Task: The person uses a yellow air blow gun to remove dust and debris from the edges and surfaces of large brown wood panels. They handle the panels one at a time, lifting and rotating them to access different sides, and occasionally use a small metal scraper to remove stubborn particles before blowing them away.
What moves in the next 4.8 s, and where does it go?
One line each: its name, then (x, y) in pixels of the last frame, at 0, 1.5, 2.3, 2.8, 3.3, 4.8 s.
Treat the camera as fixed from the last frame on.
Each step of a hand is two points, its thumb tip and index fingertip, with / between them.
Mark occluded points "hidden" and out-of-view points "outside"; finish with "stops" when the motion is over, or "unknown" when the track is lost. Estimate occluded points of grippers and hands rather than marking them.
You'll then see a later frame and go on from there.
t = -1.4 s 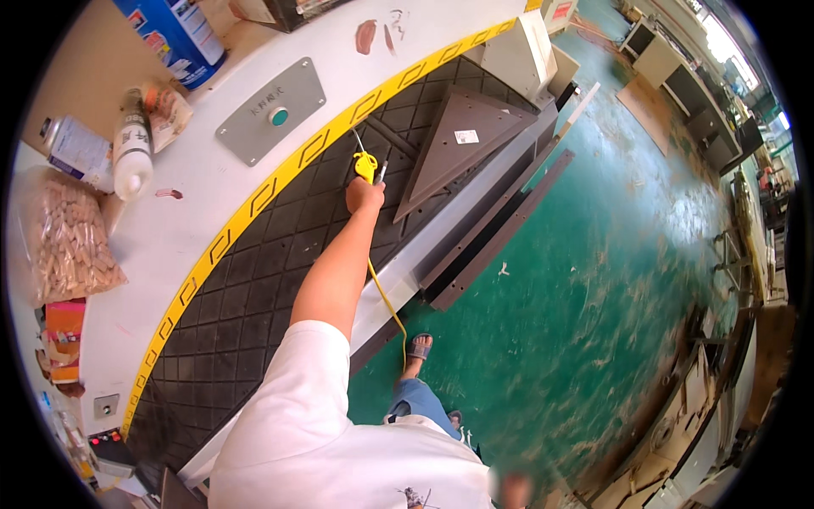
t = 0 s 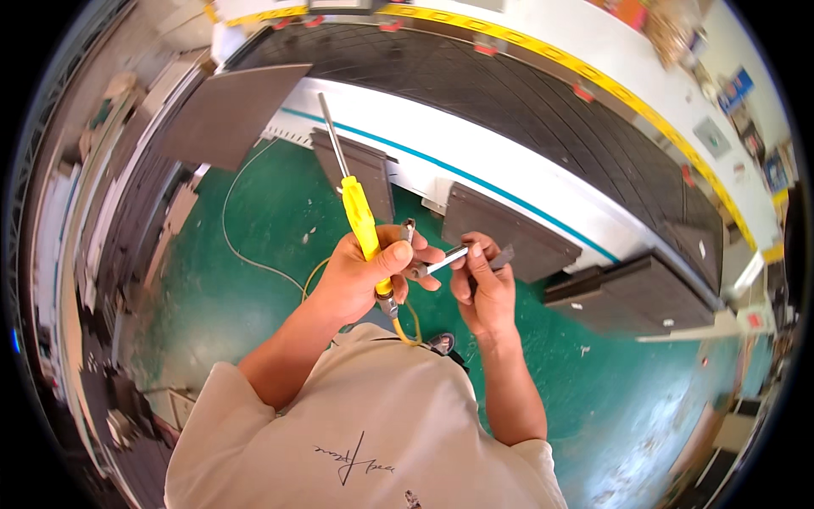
yellow air blow gun: (360, 216) (144, 164) (137, 150) (129, 163) (139, 157) (196, 93)
large brown wood panel: (232, 115) (232, 115) (232, 115) (232, 115) (232, 115) (210, 138)
small metal scraper: (410, 232) hidden (145, 141) (134, 150) (144, 151) (164, 167)
flat silver metal blade: (448, 258) outside hidden hidden hidden hidden
left hand: (402, 245)/(415, 243) (156, 155)/(158, 158) (142, 141)/(147, 140) (133, 154)/(135, 151) (143, 153)/(144, 150) (198, 103)/(196, 101)
right hand: (479, 244)/(464, 239) outside (151, 134)/(152, 134) (135, 149)/(135, 145) (144, 149)/(147, 148) (162, 167)/(165, 169)

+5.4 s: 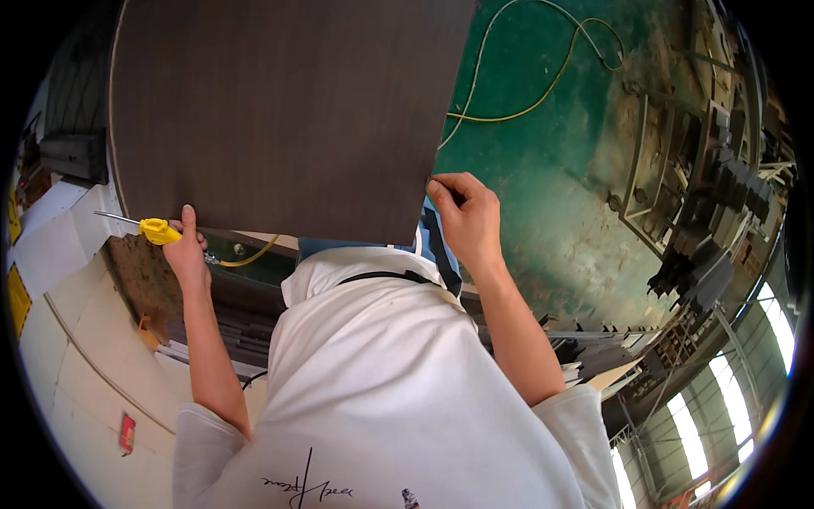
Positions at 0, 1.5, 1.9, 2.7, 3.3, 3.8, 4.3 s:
yellow air blow gun: (159, 232) (161, 229) (164, 234) (352, 296) (356, 286) (390, 159) outside
large brown wood panel: (280, 108) (281, 92) (287, 94) (286, 20) stops
small metal scraper: (431, 182) (428, 190) (459, 131) (432, 103) (409, 81) hidden hidden
left hand: (186, 206)/(184, 228) (188, 201)/(185, 223) (190, 205)/(189, 224) (363, 270)/(374, 281) (363, 250)/(371, 253) (403, 103)/(379, 105) outside
right hand: (434, 185)/(435, 180) (428, 193)/(430, 197) (461, 141)/(454, 124) (398, 149)/(397, 149) (417, 78)/(409, 77) unknown

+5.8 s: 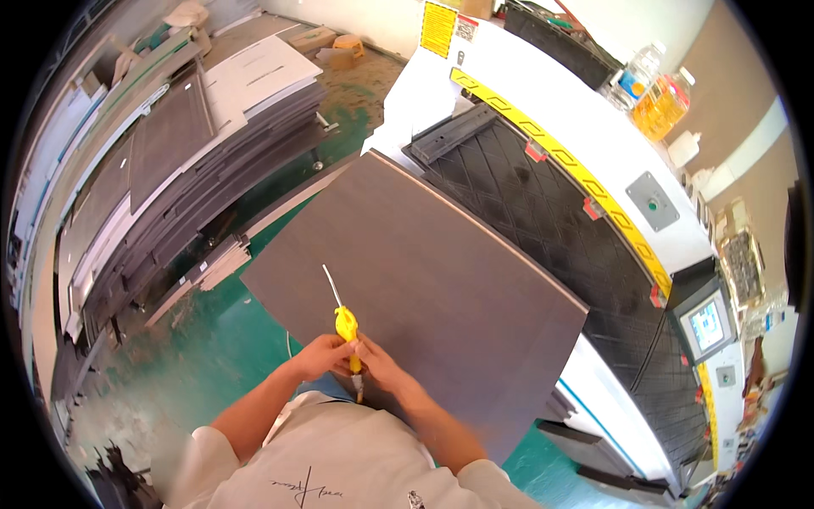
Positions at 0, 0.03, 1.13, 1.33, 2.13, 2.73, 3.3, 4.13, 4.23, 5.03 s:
yellow air blow gun: (346, 326) (346, 320) (380, 484) (339, 486) (371, 453) (363, 458) (375, 411) (495, 402) (476, 428) (536, 363)
large brown wood panel: (420, 295) (420, 295) (439, 297) (437, 297) (430, 217) (429, 231) (396, 271) (422, 283) (419, 286) (441, 284)
left hand: (355, 339)/(359, 353) (351, 334)/(358, 351) (302, 324)/(335, 317) (295, 337)/(326, 329) (186, 156)/(213, 106) (372, 93)/(348, 96) (337, 165)/(324, 172) (325, 220)/(321, 213) (319, 255)/(315, 236) (343, 412)/(356, 373)
right hand: (360, 345)/(356, 323) (351, 344)/(347, 327) (372, 493)/(361, 485) (347, 497)/(337, 491) (360, 455)/(366, 449) (359, 453)/(365, 451) (361, 409)/(395, 410) (467, 407)/(467, 403) (465, 430)/(462, 425) (517, 372)/(515, 369)

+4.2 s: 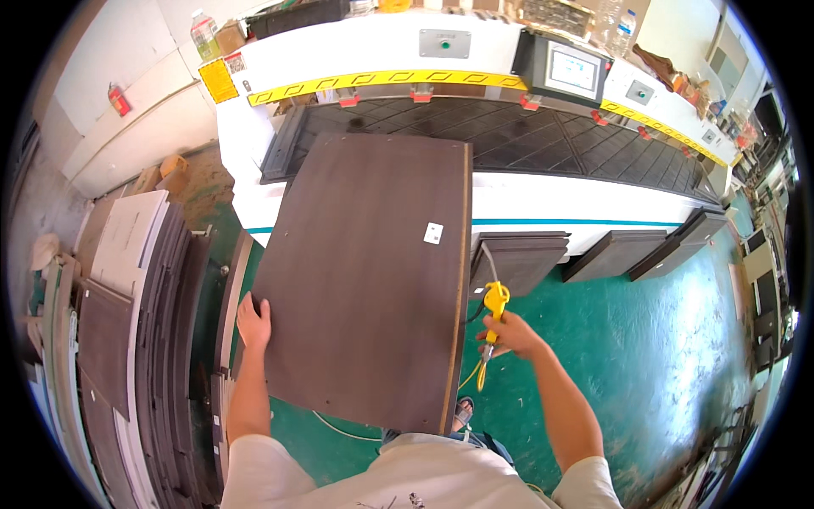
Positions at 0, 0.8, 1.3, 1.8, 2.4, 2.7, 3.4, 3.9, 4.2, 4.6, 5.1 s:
yellow air blow gun: (496, 300) (478, 211) (488, 226) (486, 160) (468, 70) (456, 96) (552, 328) (535, 421) (538, 442) (549, 415) (559, 432)
large brown wood panel: (362, 267) (368, 242) (373, 205) (375, 197) (379, 193) (375, 201) stops
left hand: (266, 302)/(251, 293) (394, 395)/(368, 353) (410, 327)/(383, 294) (416, 314)/(378, 283) (417, 316)/(383, 285) (415, 316)/(380, 285) (402, 314)/(374, 284) (527, 365)/(535, 330) (661, 462)/(657, 457) (641, 496)/(653, 473) (445, 400)/(441, 382)
right hand: (488, 308)/(486, 311) (471, 229)/(471, 231) (485, 249)/(480, 238) (481, 185)/(478, 176) (459, 94)/(463, 86) (449, 125)/(450, 120) (551, 356)/(545, 355) (533, 437)/(537, 433) (534, 456)/(536, 454) (543, 432)/(545, 427) (553, 449)/(555, 442)

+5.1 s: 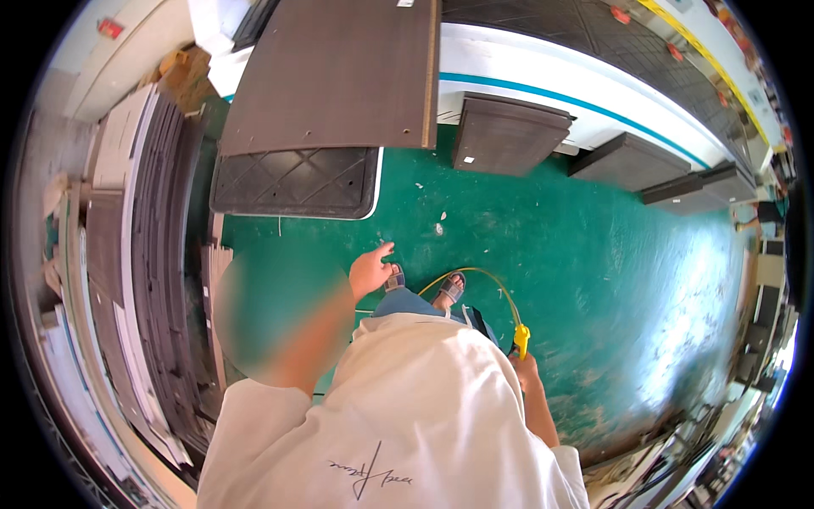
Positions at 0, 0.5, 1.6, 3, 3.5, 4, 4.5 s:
yellow air blow gun: (521, 337) (520, 330) (505, 328) (488, 170) (550, 175) (492, 180) (499, 174)
left hand: (390, 265)/(389, 245) (369, 308)/(366, 302) (394, 110)/(402, 93) (351, 113)/(342, 97) (365, 127)/(356, 109) (368, 128)/(359, 110) unknown
right hand: (510, 356)/(515, 348) (508, 348)/(512, 340) (481, 332)/(479, 334) (503, 183)/(483, 186) (558, 194)/(526, 207) (512, 188)/(481, 212) (516, 183)/(482, 205)

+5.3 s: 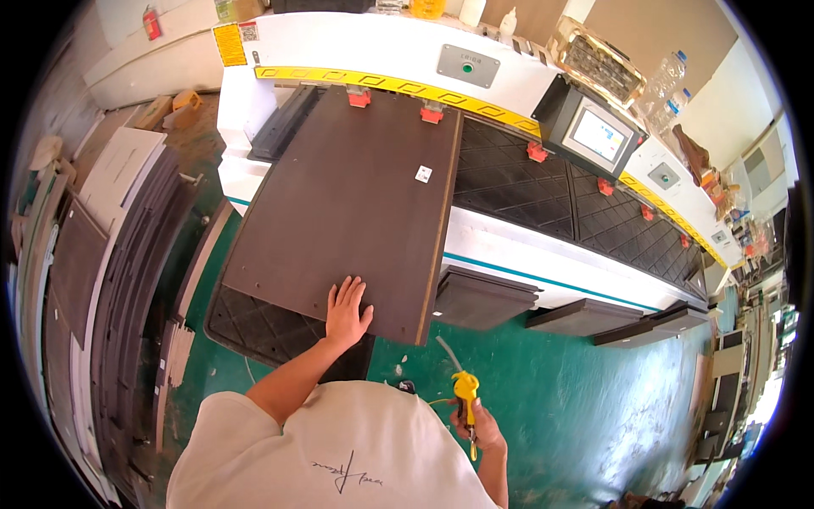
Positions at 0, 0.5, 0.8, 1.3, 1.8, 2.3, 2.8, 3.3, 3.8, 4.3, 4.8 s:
yellow air blow gun: (466, 388) (456, 402) (470, 407) (474, 427) (458, 365) (476, 313) (449, 264) (470, 262) (533, 326) (544, 414) (466, 374)
large brown wood panel: (346, 206) (346, 206) (346, 206) (348, 204) (320, 253) (301, 292) (308, 285) (323, 288) (369, 291) (448, 291) (435, 258)
left hand: (370, 308)/(363, 286) (366, 310)/(366, 292) (393, 359)/(395, 347) (385, 313)/(392, 317) (273, 384)/(285, 385) (194, 416)/(208, 427) (167, 366)/(171, 377) (171, 303)/(168, 306) (227, 269)/(209, 272) (389, 347)/(391, 322) (403, 393)/(411, 358)
right hand: (478, 397)/(451, 405) (475, 408)/(450, 416) (487, 414)/(459, 417) (484, 435)/(457, 437) (473, 377)/(460, 386) (482, 324)/(474, 339) (453, 269)/(449, 292) (462, 274)/(460, 284) (515, 341)/(521, 333) (522, 414)/(528, 407) (444, 385)/(451, 379)

